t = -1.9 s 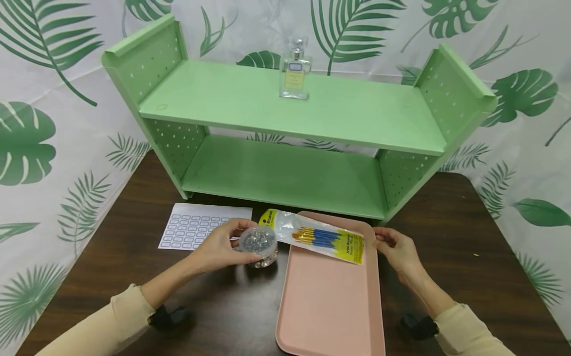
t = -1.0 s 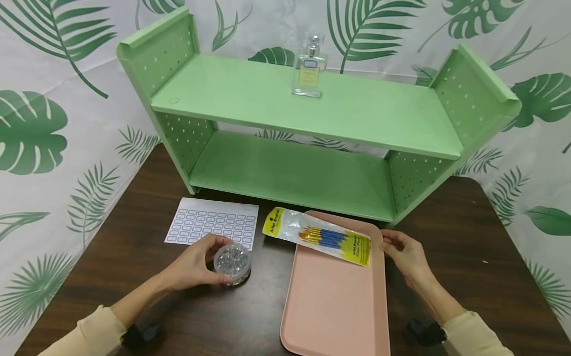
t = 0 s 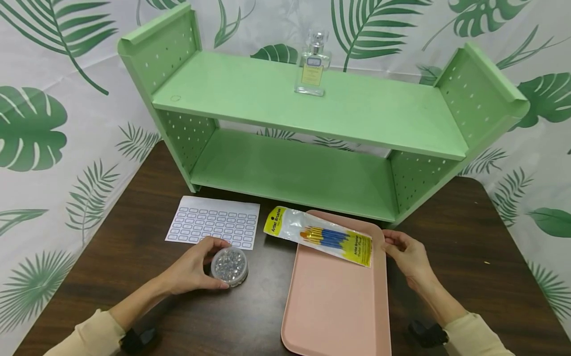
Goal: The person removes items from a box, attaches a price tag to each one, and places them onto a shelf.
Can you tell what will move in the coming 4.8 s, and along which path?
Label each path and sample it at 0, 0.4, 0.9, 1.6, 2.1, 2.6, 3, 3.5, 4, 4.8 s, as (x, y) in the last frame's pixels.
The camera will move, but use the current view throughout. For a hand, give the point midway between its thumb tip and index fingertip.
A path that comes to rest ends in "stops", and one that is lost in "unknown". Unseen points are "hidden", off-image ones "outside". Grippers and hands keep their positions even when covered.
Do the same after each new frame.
left hand: (232, 266) (231, 266) (231, 267) (191, 212) (184, 205) stops
right hand: (385, 238) (385, 238) (385, 237) (385, 237) (386, 237) (386, 237) (387, 235) (299, 219) (263, 218) (254, 220)

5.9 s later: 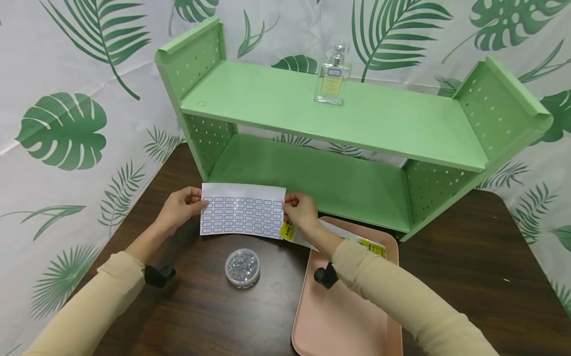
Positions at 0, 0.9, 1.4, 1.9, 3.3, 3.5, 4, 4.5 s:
white sheet of blue-bordered labels: (243, 211) (243, 208) (245, 212) (244, 216) (244, 219) (245, 219) (243, 220) (239, 225)
small blue-bordered price sticker: hidden hidden hidden hidden (222, 202) (222, 203) (222, 204) (255, 195)
left hand: (209, 200) (208, 194) (212, 198) (216, 202) (223, 205) (223, 205) (219, 206) (210, 209)
right hand: (285, 203) (267, 183) (225, 200) (219, 199) (229, 201) (230, 203) (231, 205) (262, 198)

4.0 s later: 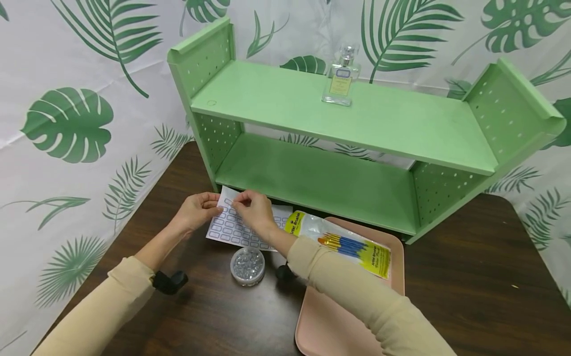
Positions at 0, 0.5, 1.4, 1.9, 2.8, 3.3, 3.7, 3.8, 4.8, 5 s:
small blue-bordered price sticker: (229, 202) (261, 194) (294, 225) (289, 235) (258, 264) (246, 280) (245, 282) (245, 282) hidden hidden
left hand: (226, 204) (217, 207) (218, 199) (285, 231) (254, 265) (243, 279) (242, 283) stops
right hand: (237, 203) (268, 197) (301, 229) (298, 238) (265, 267) (254, 280) stops

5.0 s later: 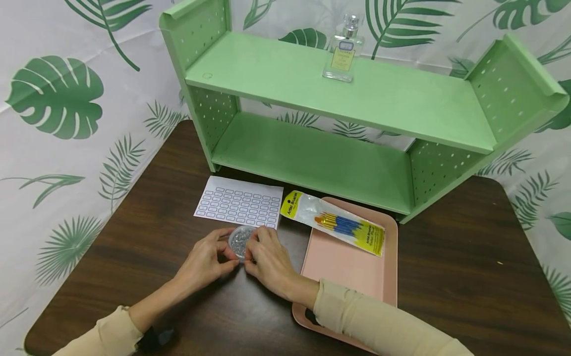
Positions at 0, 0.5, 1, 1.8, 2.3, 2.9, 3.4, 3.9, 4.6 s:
left hand: (238, 264) (238, 263) (238, 261) (234, 257) (233, 256) (233, 252) (207, 167) (200, 123) (201, 125)
right hand: (253, 262) (250, 249) (252, 240) (252, 242) (252, 241) (253, 241) (254, 242) (253, 242) (254, 233)

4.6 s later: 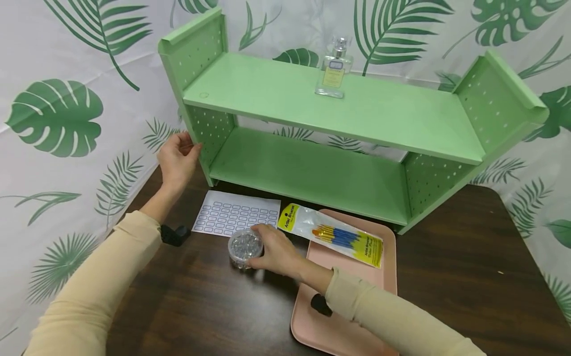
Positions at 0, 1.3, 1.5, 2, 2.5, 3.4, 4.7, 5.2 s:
small clear round jar of silver pins: (245, 248) (267, 175) (267, 172) (267, 168) stops
right hand: (252, 245) (272, 173) (273, 171) (272, 166) (273, 165) (274, 165) (358, 199) (403, 237)

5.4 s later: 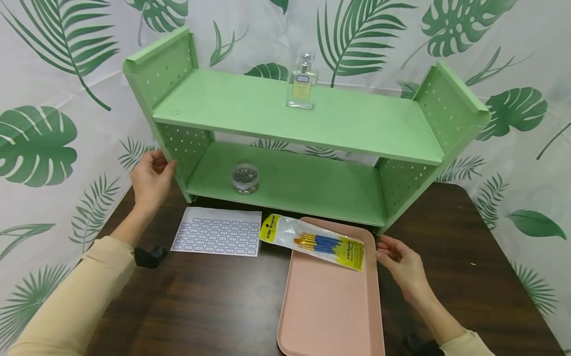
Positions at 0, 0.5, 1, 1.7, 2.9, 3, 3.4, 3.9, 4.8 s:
yellow and clear pack of paintbrushes: (312, 241) (312, 241) (312, 241) (312, 241) (314, 241) (314, 241) (306, 245) (281, 258) (236, 272)
left hand: (173, 158) (173, 158) (173, 158) (176, 177) (282, 241) (283, 240) (275, 244) (243, 260) (196, 278)

